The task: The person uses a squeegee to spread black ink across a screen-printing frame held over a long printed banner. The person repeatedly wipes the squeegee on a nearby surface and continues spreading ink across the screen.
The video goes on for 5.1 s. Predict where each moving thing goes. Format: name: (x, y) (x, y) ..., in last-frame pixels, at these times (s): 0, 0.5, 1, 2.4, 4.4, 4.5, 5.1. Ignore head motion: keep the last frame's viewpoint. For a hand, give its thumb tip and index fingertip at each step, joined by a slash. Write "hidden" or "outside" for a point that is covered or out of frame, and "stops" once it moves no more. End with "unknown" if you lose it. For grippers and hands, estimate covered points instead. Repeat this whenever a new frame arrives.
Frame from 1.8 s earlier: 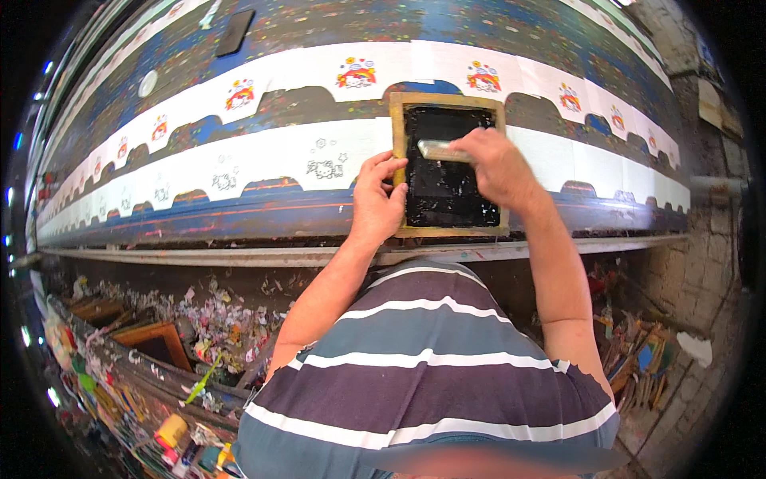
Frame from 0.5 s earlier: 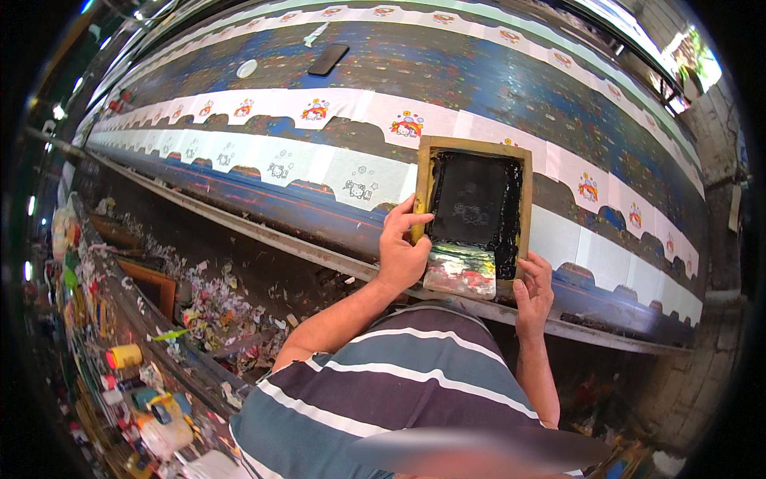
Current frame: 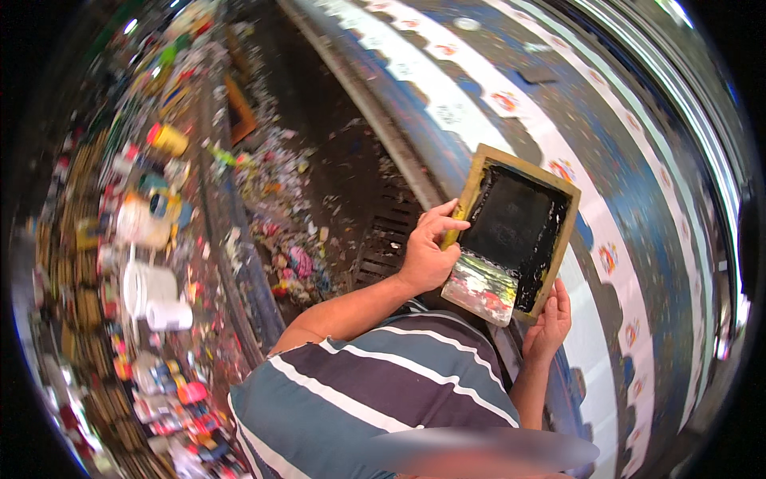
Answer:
wooden screen-printing frame: (512, 232) (414, 185) (326, 212) (224, 392) (338, 170) (374, 167) (480, 193)
paint-stained squeegee: (481, 287) (420, 255) (356, 268) (261, 363) (344, 251) (366, 255) (439, 262)
crumpled stained rag: (177, 172) (177, 172) (177, 172) (178, 173) (333, 81) hidden hidden
left hand: (454, 245)/(466, 227) (372, 229)/(351, 196) (292, 263)/(286, 251) (246, 412)/(258, 422) (270, 214)/(275, 200) (302, 202)/(307, 186) (406, 187)/(411, 174)
right hand: (548, 298)/(555, 281) (488, 228)/(489, 205) (400, 211)/(395, 187) (184, 179)/(177, 164) (347, 146)/(326, 156) (384, 155)/(357, 158) (508, 169)/(476, 157)

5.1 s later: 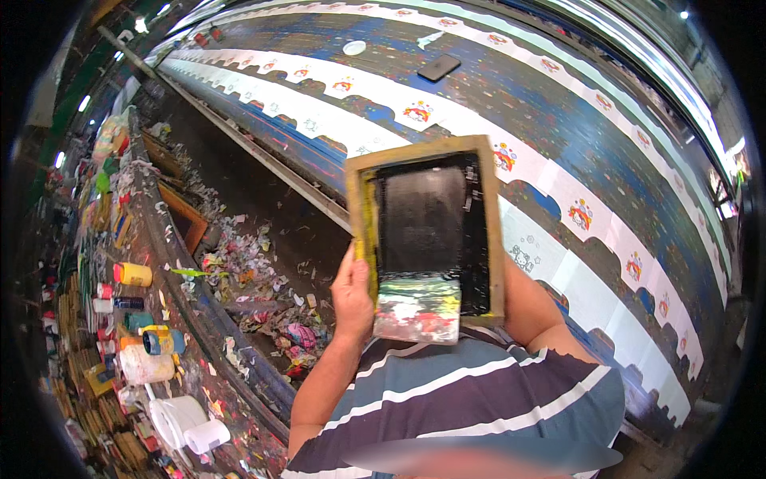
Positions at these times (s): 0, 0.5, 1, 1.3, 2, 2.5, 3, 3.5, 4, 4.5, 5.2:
wooden screen-printing frame: (427, 230) (430, 224) (324, 236) (310, 215) (463, 211) (574, 295) (581, 308) stops
paint-stained squeegee: (418, 309) (423, 303) (335, 302) (314, 277) (423, 265) (538, 337) (552, 349) (553, 350) (563, 345) (601, 283) (571, 333)
crumpled stained rag: hidden hidden (523, 160) (559, 103) (553, 99) stops
left hand: (358, 258)/(358, 240) (364, 252)/(364, 232) (278, 278)/(281, 268) (261, 251)/(261, 243) (405, 211)/(407, 187) (531, 294)/(551, 275) (545, 313)/(561, 304) (546, 313)/(559, 297) (539, 308)/(557, 295) stops
right hand: (443, 198)/(410, 196) (426, 235)/(401, 238) (530, 152)/(511, 148) (551, 152)/(550, 148) (481, 284)/(499, 261) (575, 347)/(586, 337) (584, 358)/(593, 347) (571, 370)/(589, 353) (573, 360)/(573, 345) (607, 299)/(605, 283) (576, 348)/(574, 332)

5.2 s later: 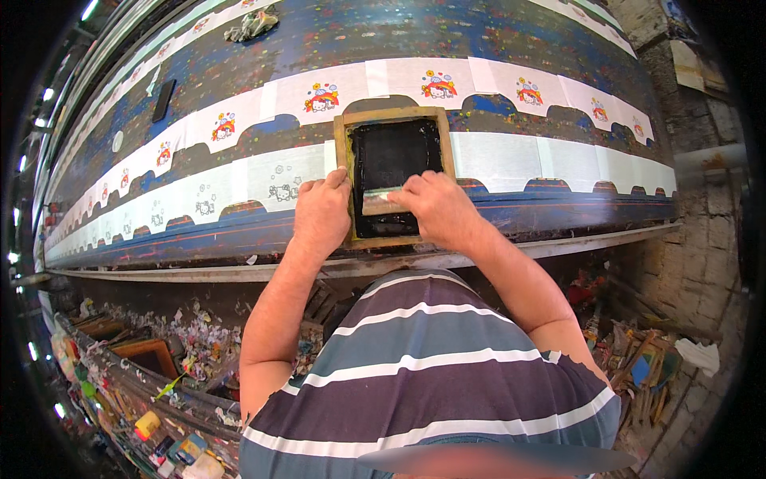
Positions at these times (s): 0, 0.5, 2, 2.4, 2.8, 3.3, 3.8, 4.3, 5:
wooden screen-printing frame: (394, 174) (397, 172) (497, 169) (500, 169) (496, 174) (490, 175) (495, 170) (533, 168) (575, 172)
paint-stained squeegee: (393, 201) (398, 227) (506, 220) (509, 209) (502, 136) (502, 197) (505, 225) (533, 225) (575, 220)
left hand: (339, 200)/(345, 182) (356, 201)/(349, 176) (457, 196)/(461, 181) (457, 188)/(447, 164) (453, 192)/(432, 167) (449, 195)/(433, 167) (456, 197)/(454, 171) (492, 198)/(500, 179) (542, 197)/(549, 182)
right hand: (418, 210)/(395, 198) (415, 252)/(408, 229) (517, 249)/(517, 227) (530, 218)/(514, 205) (524, 144)/(508, 131) (518, 212)/(506, 197) (524, 240)/(529, 217) (563, 234)/(568, 216) (600, 234)/(602, 217)

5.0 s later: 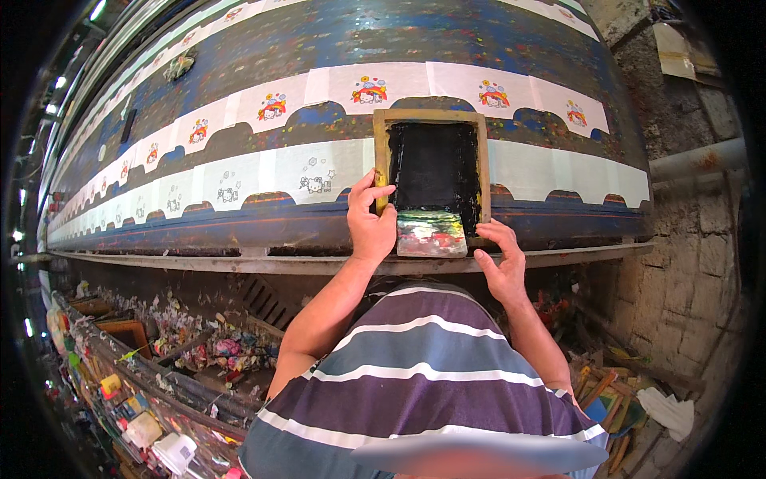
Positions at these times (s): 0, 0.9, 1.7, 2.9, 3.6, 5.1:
wooden screen-printing frame: (432, 175) (436, 179) (432, 182) (520, 177) stops
paint-stained squeegee: (431, 234) (437, 187) (427, 219) (519, 233) (527, 233) (527, 231)
left hand: (389, 207)/(391, 189) (388, 200)/(370, 169) (384, 202)/(372, 170) (476, 206)/(485, 185) (483, 204)/(487, 183) (478, 200)/(472, 171)
right hand: (475, 253)/(479, 231) (466, 188)/(447, 175) (449, 235)/(431, 217) (549, 251)/(554, 232) (541, 254)/(541, 234) (540, 246)/(534, 232)

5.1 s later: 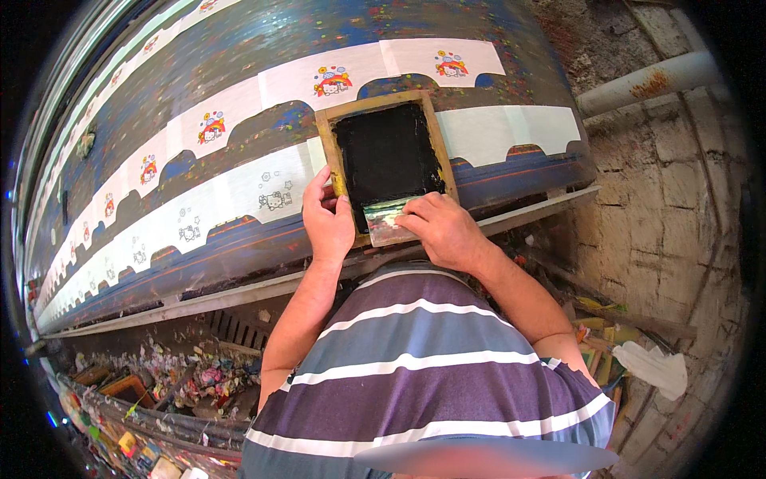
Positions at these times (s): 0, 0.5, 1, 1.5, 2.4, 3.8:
wooden screen-printing frame: (387, 165) (392, 157) (476, 141) (473, 145) (475, 148) (538, 134)
paint-stained squeegee: (396, 222) (407, 221) (487, 197) (492, 196) (480, 124) (545, 183)
left hand: (344, 198)/(328, 170) (351, 205)/(350, 177) (437, 183)/(442, 159) (437, 179)/(436, 157) (436, 174)/(416, 148) (506, 167)/(513, 145)
right hand: (418, 234)/(403, 221) (450, 223)/(454, 202) (520, 207)/(521, 188) (507, 216)/(503, 198) (503, 128)/(483, 120) (569, 187)/(569, 172)

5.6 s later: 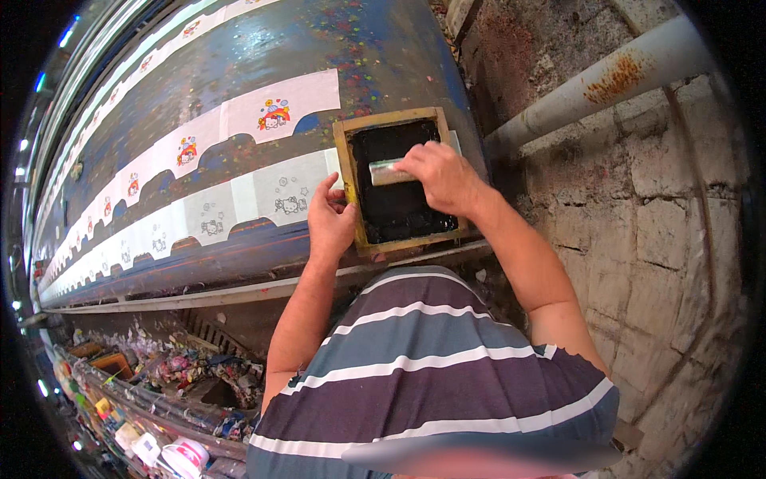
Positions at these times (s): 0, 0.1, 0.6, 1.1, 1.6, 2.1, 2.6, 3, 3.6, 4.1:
wooden screen-printing frame: (401, 181) (397, 178) (398, 171) (456, 158) (500, 158) (401, 176) (383, 227) (378, 204) (361, 101) (368, 23)
paint-stained squeegee: (399, 171) (400, 188) (407, 228) (468, 213) (519, 203) (465, 200) (451, 211) (443, 167) (430, 90) (427, 28)
left hand: (353, 203)/(334, 175) (353, 202)/(334, 174) (354, 204)/(344, 177) (411, 195)/(407, 168) (465, 202)/(458, 182) (413, 241)/(395, 240) (425, 267)/(411, 276) (439, 233)/(427, 247) (417, 151)/(402, 152) (402, 71)/(386, 65)
right hand: (423, 176)/(402, 168) (422, 197)/(403, 188) (428, 245)/(426, 218) (510, 210)/(507, 186) (557, 194)/(549, 168) (496, 167)/(472, 145) (461, 161)/(433, 156) (435, 119)/(409, 123) (432, 51)/(409, 48) (436, 2)/outside

